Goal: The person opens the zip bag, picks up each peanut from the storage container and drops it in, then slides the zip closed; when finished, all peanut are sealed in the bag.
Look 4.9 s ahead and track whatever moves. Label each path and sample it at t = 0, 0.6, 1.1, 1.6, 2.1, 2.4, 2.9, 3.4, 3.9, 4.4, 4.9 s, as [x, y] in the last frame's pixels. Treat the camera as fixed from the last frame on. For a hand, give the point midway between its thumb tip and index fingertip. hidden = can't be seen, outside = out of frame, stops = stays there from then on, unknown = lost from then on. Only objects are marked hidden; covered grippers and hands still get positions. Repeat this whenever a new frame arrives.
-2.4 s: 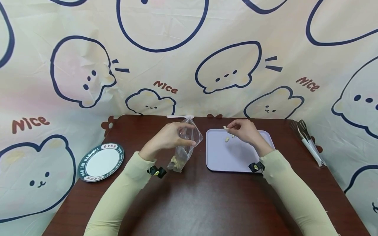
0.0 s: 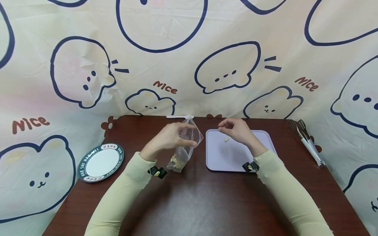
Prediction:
peanut in shell: [227, 140] [227, 140] [226, 140] [225, 140] [224, 139] [221, 136] [209, 132] [200, 135] hidden hidden hidden
right hand: [215, 128] [224, 134] [224, 137] [223, 140] [222, 139] [219, 136] [208, 134] [199, 136] [196, 137] [204, 131] [219, 127]

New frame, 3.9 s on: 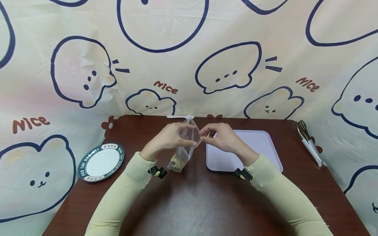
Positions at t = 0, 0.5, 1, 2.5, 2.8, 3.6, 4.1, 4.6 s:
peanut in shell: hidden hidden [233, 136] [233, 136] [233, 137] [218, 130] [205, 131] [199, 135]
right hand: [197, 138] [204, 131] [220, 127] [229, 136] [230, 136] [215, 131] [203, 133] [196, 136]

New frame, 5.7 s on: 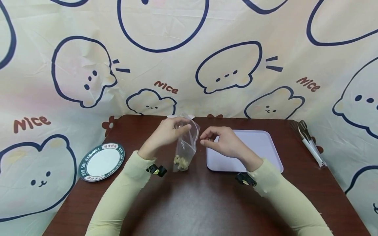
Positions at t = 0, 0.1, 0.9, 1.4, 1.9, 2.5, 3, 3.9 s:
left hand: [187, 125] [187, 124] [175, 116] [167, 117] [166, 122] [162, 121] [160, 121] [194, 123]
right hand: [198, 141] [197, 143] [198, 139] [201, 134] [203, 133] [208, 124] [207, 124] [203, 128]

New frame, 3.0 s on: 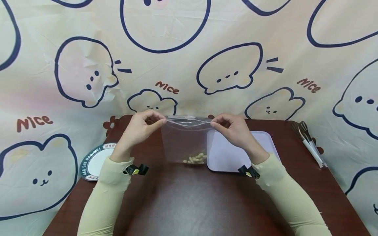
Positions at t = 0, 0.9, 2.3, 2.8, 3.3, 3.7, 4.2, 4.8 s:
left hand: [162, 121] [195, 123] [200, 127] [198, 126] [187, 124] [178, 123] [164, 122] [158, 129]

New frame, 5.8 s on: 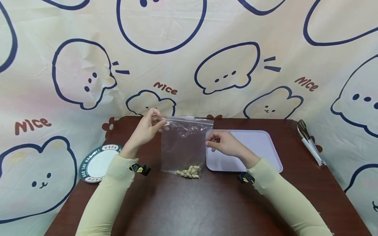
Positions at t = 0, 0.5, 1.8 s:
left hand: [160, 120] [166, 123] [175, 145]
right hand: [202, 143] [202, 140] [196, 172]

